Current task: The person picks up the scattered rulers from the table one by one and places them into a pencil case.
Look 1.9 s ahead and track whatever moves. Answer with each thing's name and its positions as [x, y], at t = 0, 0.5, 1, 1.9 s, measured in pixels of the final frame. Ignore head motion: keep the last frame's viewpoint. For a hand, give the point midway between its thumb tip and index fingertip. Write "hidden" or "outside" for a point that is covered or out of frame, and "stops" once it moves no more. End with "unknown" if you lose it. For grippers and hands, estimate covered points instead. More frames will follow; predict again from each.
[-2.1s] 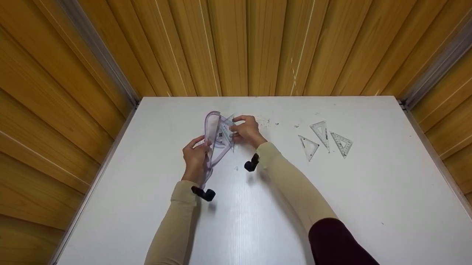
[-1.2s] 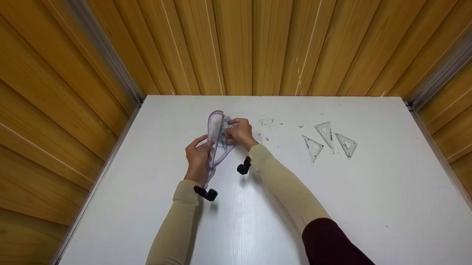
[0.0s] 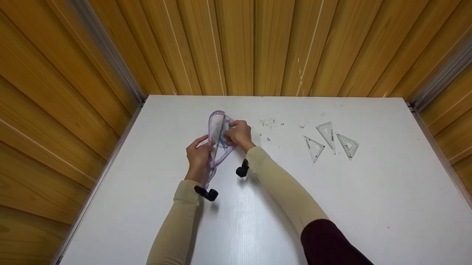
right hand: [230, 133] [231, 132] [232, 131] [243, 125]

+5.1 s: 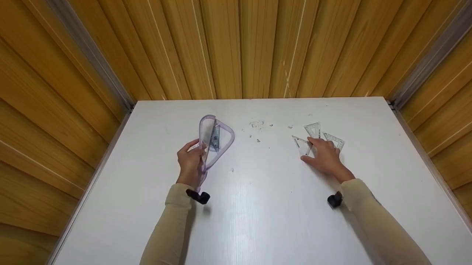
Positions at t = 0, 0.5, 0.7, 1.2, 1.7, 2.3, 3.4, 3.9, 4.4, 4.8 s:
clear triangle ruler: [302, 146] [303, 147] [303, 145] [303, 144] [303, 141] [301, 140] [293, 135] [279, 133] [267, 132] [259, 130]
right hand: [309, 150] [309, 149] [309, 147] [313, 143] [312, 142] [311, 140] [303, 133] [289, 131] [277, 130] [268, 130]

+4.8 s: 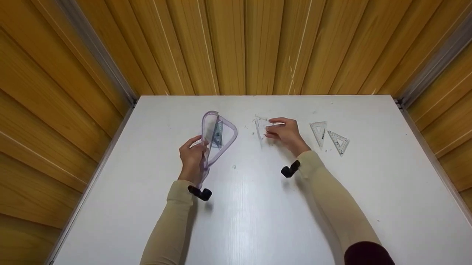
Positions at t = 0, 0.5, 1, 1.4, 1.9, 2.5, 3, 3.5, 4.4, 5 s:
clear triangle ruler: [263, 127] [251, 127] [239, 127] [230, 128] [225, 131] [221, 132] [219, 134] stops
right hand: [272, 127] [258, 126] [246, 127] [239, 128] [234, 129] [229, 131] [224, 135] [223, 136] [222, 133] [223, 130]

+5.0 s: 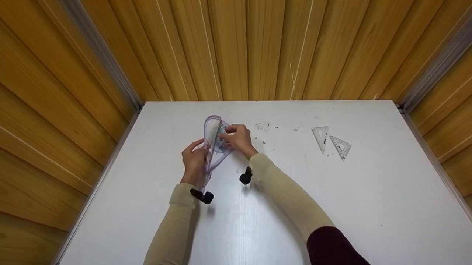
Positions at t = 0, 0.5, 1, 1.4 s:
right hand: [226, 135] [227, 131] [231, 125] [244, 120]

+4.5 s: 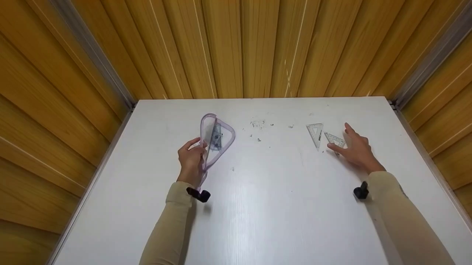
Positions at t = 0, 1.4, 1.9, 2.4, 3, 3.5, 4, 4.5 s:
clear triangle ruler with protractor markings: [336, 141] [336, 143] [337, 144] [336, 143] [336, 141] [334, 137] [327, 132] [317, 128]
right hand: [341, 136] [342, 144] [346, 143] [347, 143] [348, 141] [346, 136] [339, 131] [329, 128]

